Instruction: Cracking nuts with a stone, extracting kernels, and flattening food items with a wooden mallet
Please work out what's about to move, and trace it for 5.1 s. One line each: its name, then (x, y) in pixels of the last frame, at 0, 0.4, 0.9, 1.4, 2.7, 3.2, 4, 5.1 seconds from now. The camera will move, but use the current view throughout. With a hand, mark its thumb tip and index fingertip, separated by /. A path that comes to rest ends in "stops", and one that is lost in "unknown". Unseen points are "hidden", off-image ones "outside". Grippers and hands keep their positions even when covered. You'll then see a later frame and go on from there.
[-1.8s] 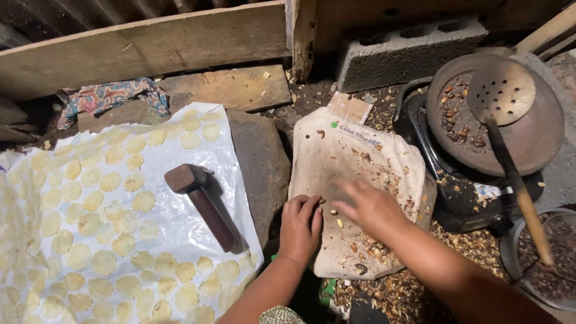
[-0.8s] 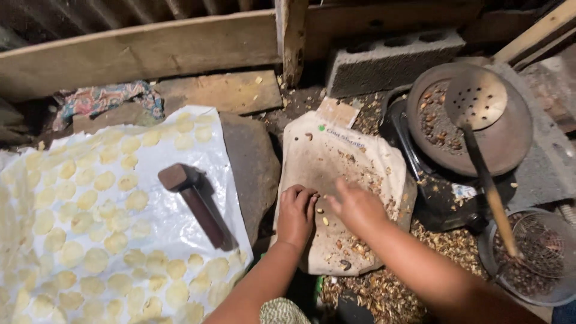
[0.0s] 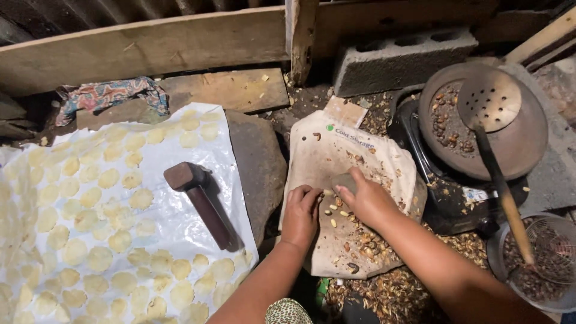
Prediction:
round grey stone: (344, 184) (348, 186) (338, 187) (336, 168) (324, 191) (326, 196) (337, 193) (397, 181)
left hand: (321, 200)/(323, 193) (332, 203)/(322, 187) (313, 196)/(313, 191) (313, 198)/(308, 194) (309, 190)/(308, 185) (308, 200)/(308, 194) (309, 200)/(301, 177) (325, 215)/(325, 197)
right hand: (340, 190)/(347, 175) (345, 191)/(349, 171) (332, 191)/(339, 176) (334, 180)/(334, 162) (319, 203)/(318, 182) (328, 206)/(325, 184) (334, 205)/(334, 183) (394, 193)/(404, 173)

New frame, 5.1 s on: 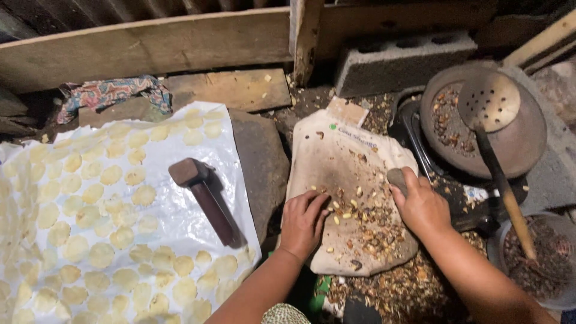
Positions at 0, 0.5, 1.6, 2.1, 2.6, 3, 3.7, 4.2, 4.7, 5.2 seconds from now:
round grey stone: (398, 180) (365, 172) (391, 182) stops
handful of pale yellow kernels: hidden hidden (328, 204) (328, 204) (328, 204) (328, 204) hidden hidden (295, 218) (291, 215)
left hand: (327, 213)/(327, 195) (327, 187)/(322, 181) (335, 247)/(332, 240) (316, 228)/(320, 235) (311, 218)/(320, 216) (312, 222)/(313, 221) (306, 198)/(302, 206) (310, 203)/(310, 206) (290, 204)/(299, 199) (286, 199)/(295, 198)
right hand: (395, 192)/(405, 172) (354, 176)/(363, 161) (357, 193)/(358, 191) (355, 201)/(350, 196) (363, 211)/(356, 207) (344, 221)/(346, 211) (323, 182)/(317, 184) (339, 187)/(332, 184) (317, 195)/(319, 190) (328, 205)/(324, 197)

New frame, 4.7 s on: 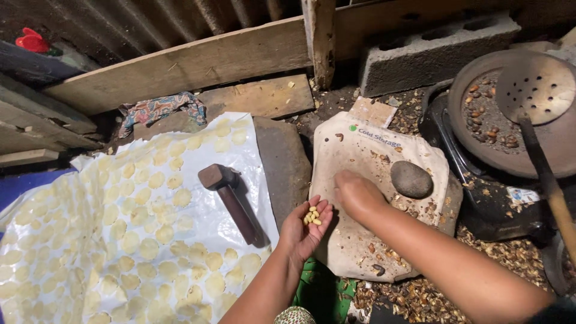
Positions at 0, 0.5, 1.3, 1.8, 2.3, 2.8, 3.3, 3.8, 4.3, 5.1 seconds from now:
square-headed brown mallet: (227, 196) (227, 196) (227, 196) (194, 179) (165, 135) (177, 136) (194, 147) (159, 151) (144, 145) (97, 129)
left hand: (308, 202)/(317, 197) (305, 198)/(314, 197) (252, 123)/(260, 124) (236, 156)/(238, 150) (232, 149)/(231, 148) (231, 151)/(230, 140) (226, 149)/(225, 148) (217, 161)/(218, 158) (222, 155)/(223, 155) (220, 150)/(220, 140)
right hand: (336, 193)/(339, 188) (347, 203)/(343, 195) (294, 206)/(301, 195) (257, 180)/(273, 178) (238, 134)/(259, 141) (241, 142)/(264, 143) (251, 151)/(276, 145) (232, 152)/(254, 150) (220, 148)/(244, 146) (203, 125)/(225, 131)

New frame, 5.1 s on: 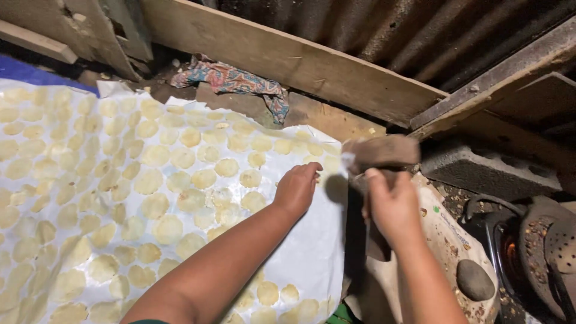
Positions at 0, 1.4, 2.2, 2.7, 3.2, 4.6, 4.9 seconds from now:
square-headed brown mallet: (384, 173) (325, 193) (319, 192) (321, 184) (308, 175) (303, 179) (289, 218)
left hand: (314, 180)/(320, 171) (285, 192)/(285, 185) (284, 191)/(279, 176) (277, 190)/(275, 187) (278, 179)/(273, 170) (260, 184)/(254, 169) (261, 184)/(260, 168)
right hand: (364, 172)/(374, 185) (317, 198)/(332, 201) (311, 199)/(331, 193) (305, 188)/(325, 187) (299, 180)/(316, 180) (292, 184)/(310, 183) (283, 233)/(298, 221)

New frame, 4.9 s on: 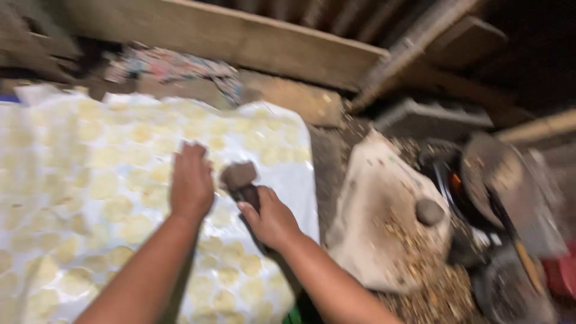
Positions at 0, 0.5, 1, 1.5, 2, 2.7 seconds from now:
square-headed brown mallet: (247, 192) (245, 192) (245, 192) (245, 192) (265, 132) (287, 201)
left hand: (209, 164)/(205, 148) (184, 154)/(187, 141) (294, 216)/(303, 232) (184, 173)/(197, 164) (223, 136)/(222, 135) (186, 182)/(152, 151)
right hand: (242, 207)/(256, 193) (389, 225)/(390, 225) (304, 225)/(301, 224) (296, 180)/(310, 159) (245, 138)/(265, 136) (274, 209)/(290, 200)

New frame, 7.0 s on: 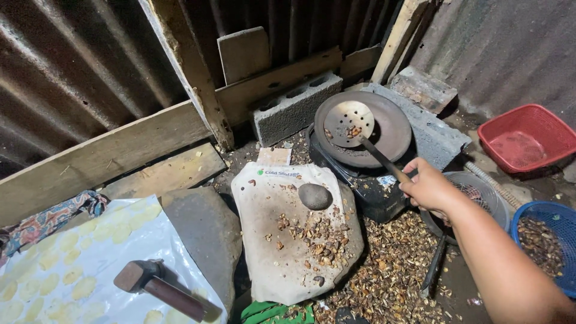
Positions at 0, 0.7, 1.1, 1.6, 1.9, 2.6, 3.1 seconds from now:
round grey stone: (315, 196) (315, 196) (315, 196) (315, 196) (315, 196) (308, 195) (314, 213)
perforated metal skimmer with wooden handle: (376, 153) (384, 155) (378, 157) (376, 163) (338, 212) (365, 145) (365, 145)
scoop of roasted brown nuts: (354, 131) (355, 134) (349, 136) (344, 140) (291, 224) hidden hidden
right hand: (404, 187)/(406, 175) (423, 188)/(422, 178) (425, 187)/(423, 178) (429, 209)/(426, 192) (410, 263)/(401, 241) (316, 209)/(308, 187) (317, 222)/(314, 203)

